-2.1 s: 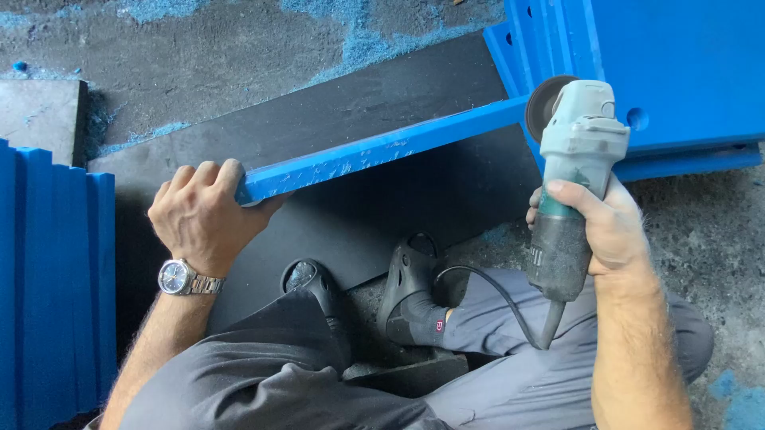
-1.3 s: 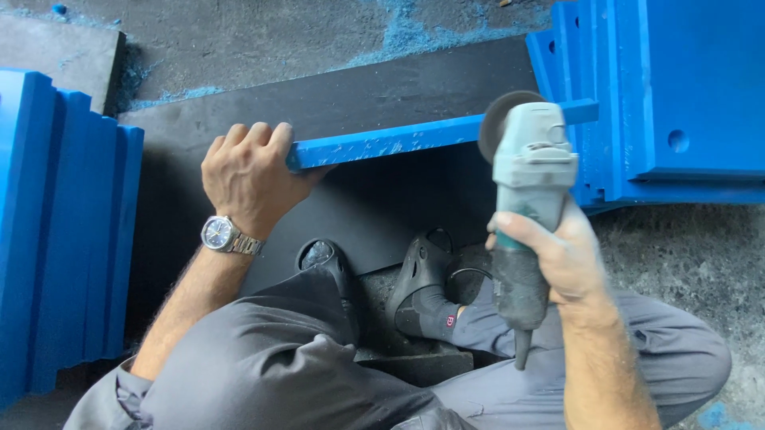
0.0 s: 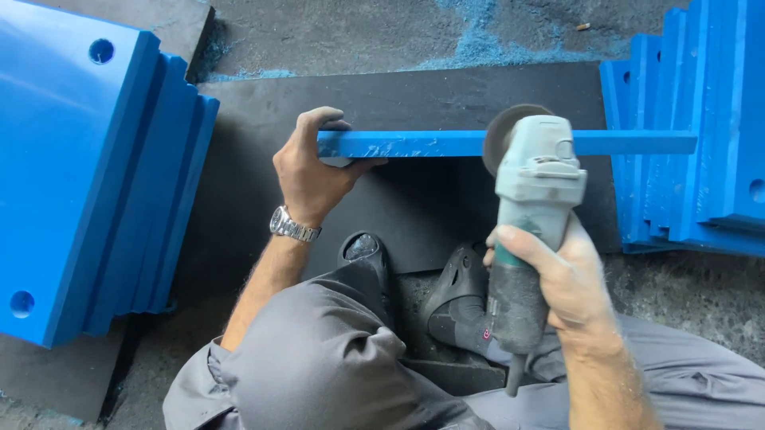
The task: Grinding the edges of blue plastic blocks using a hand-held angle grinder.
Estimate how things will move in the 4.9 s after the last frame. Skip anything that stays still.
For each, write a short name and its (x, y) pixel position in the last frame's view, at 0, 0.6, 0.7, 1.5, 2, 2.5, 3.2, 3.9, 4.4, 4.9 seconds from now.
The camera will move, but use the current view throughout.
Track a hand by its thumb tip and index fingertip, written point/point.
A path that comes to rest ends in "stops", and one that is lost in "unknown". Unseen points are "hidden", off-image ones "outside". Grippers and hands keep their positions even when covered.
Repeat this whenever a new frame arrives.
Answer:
angle grinder: (532, 221) (496, 219) (475, 220) (371, 215) (371, 223) (427, 231) (395, 246) (523, 242) (685, 242) (719, 319)
blue plastic block: (480, 143) (441, 139) (519, 139) (488, 136) (479, 133) (478, 137) (490, 140) (470, 150) (476, 148) (488, 136)
left hand: (383, 154)/(338, 114) (355, 151)/(303, 121) (354, 151)/(302, 120) (339, 147)/(312, 124) (334, 146)/(308, 124) (344, 147)/(309, 126) (343, 151)/(314, 127) (349, 157)/(327, 135) (363, 152)/(335, 129) (364, 141)/(353, 114)
right hand: (507, 228)/(514, 204) (469, 230)/(477, 206) (445, 232)/(459, 204) (339, 239)/(363, 199) (337, 249)/(362, 207) (397, 244)/(416, 214) (383, 256)/(384, 230) (524, 234)/(507, 219) (709, 229)/(657, 225) (740, 308)/(691, 293)

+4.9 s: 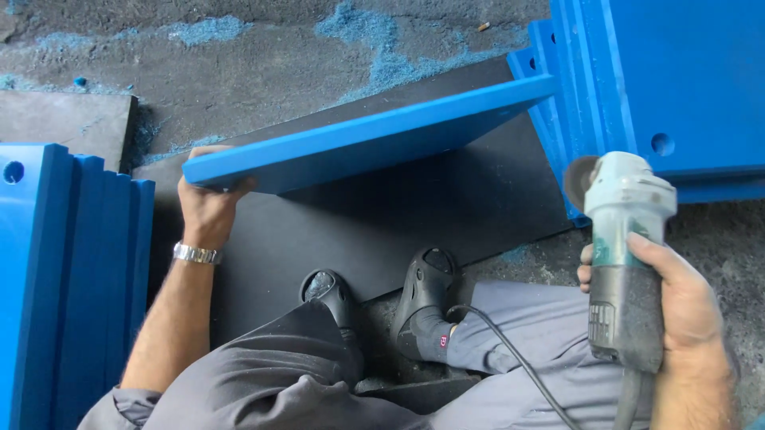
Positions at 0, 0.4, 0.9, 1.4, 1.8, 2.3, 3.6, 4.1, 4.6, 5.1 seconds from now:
angle grinder: (625, 253) (619, 249) (626, 245) (647, 240) (681, 246) (692, 236) (674, 236) (556, 237) (532, 237) (567, 241)
blue plastic block: (377, 141) (358, 125) (385, 124) (453, 119) (444, 136) (434, 156) (438, 158) (438, 155) (441, 157) (447, 149)
left hand: (257, 180)/(237, 158) (269, 125)/(232, 96) (458, 31)/(439, 23) (437, 112)/(427, 58) (332, 163)/(298, 127) (334, 193)/(318, 154) (339, 193)/(323, 156) (341, 192)/(325, 155) (343, 192)/(324, 156) (336, 188)/(319, 152)
right hand: (635, 238)/(600, 235) (626, 241)/(596, 224) (639, 239)/(604, 224) (654, 248)/(623, 221) (681, 268)/(653, 221) (692, 249)/(665, 211) (667, 242)/(648, 209) (547, 259)/(536, 220) (512, 259)/(508, 218) (553, 250)/(545, 216)

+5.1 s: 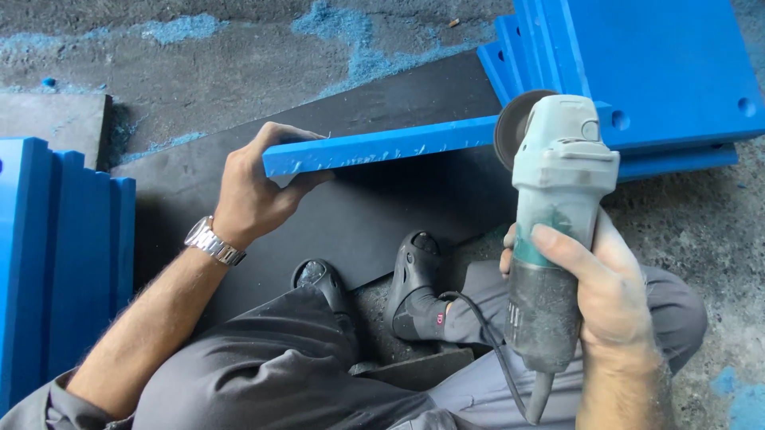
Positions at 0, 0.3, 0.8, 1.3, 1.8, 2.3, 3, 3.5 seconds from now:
angle grinder: (555, 225) (420, 242) (508, 237) (486, 230) (380, 250) (364, 263) (385, 283) (642, 236)
blue plastic block: (436, 137) (447, 137) (431, 137) (425, 138) (457, 141) (448, 141) (444, 144) (437, 156)
left hand: (327, 178)/(309, 142) (329, 177)/(311, 141) (329, 176)/(308, 139) (323, 173)/(305, 140) (319, 178)/(306, 146) (321, 177)/(304, 143) (311, 181)/(301, 150) (323, 190)/(309, 157)
right hand: (541, 232)/(534, 202) (411, 273)/(416, 223) (493, 248)/(496, 213) (465, 247)/(468, 210) (357, 281)/(370, 235) (343, 298)/(356, 252) (386, 285)/(371, 254) (675, 221)/(610, 210)

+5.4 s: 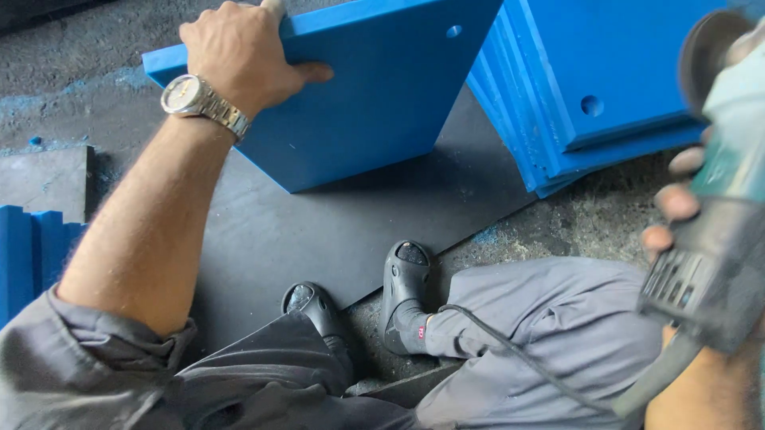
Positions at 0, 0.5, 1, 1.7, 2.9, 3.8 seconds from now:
angle grinder: (721, 185) outside (596, 274) (596, 257) (599, 267) (599, 267)
blue plastic block: (359, 90) (362, 90) (385, 102) (366, 105) (157, 184) outside
left hand: (319, 77)/(269, 15) (313, 77)/(270, 13) (314, 114)/(275, 73) (296, 112)/(277, 85) (186, 196)/(117, 139) outside
right hand: outside/(700, 160) outside (558, 293)/(618, 282) (551, 284)/(593, 265) (372, 203)/(380, 172) (330, 266)/(345, 274)

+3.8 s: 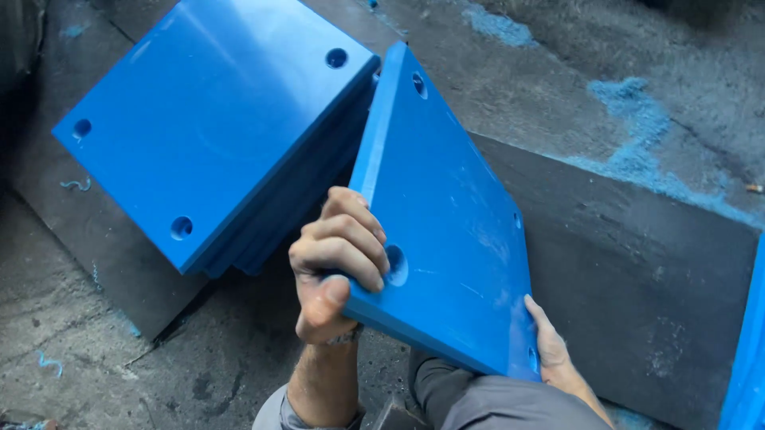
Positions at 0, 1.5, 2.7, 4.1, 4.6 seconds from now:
blue plastic block: (448, 221) (161, 150) (445, 207) stops
left hand: (340, 292)/(373, 283) (214, 296)/(185, 284) (596, 326)/(590, 297) outside/(740, 370) (654, 307)/(589, 305)
right hand: (529, 300)/(509, 307) (378, 144)/(388, 130) outside outside outside

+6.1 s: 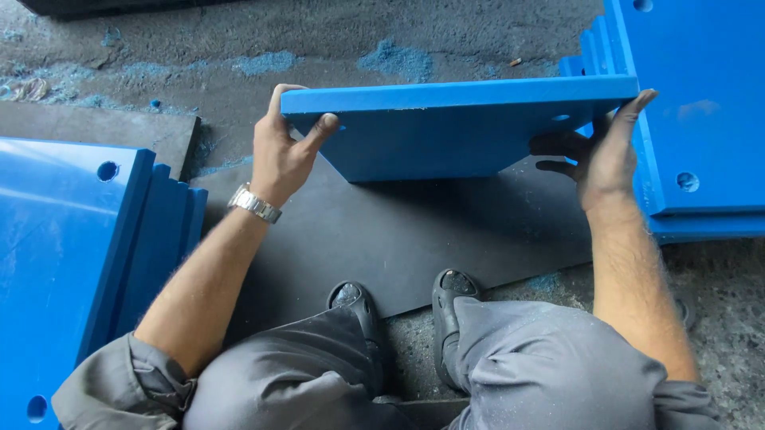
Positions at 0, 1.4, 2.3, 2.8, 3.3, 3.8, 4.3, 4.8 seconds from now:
angle grinder: (681, 313) (655, 338) (760, 356) (753, 326) (740, 265) (741, 265) (720, 269) (586, 284)
blue plastic block: (448, 125) (548, 130) (514, 123) (445, 139) (455, 154) (475, 172) (464, 173) (472, 175)
left hand: (338, 124)/(308, 98) (494, 108)/(464, 70) (399, 117)/(376, 69) (346, 130)/(313, 90) (351, 176)/(325, 147) (352, 196)/(327, 166) (353, 196)/(329, 167) (357, 194)/(334, 166)
right hand: (656, 99)/(617, 87) (607, 342)/(650, 370) (744, 397)/(737, 384) unknown

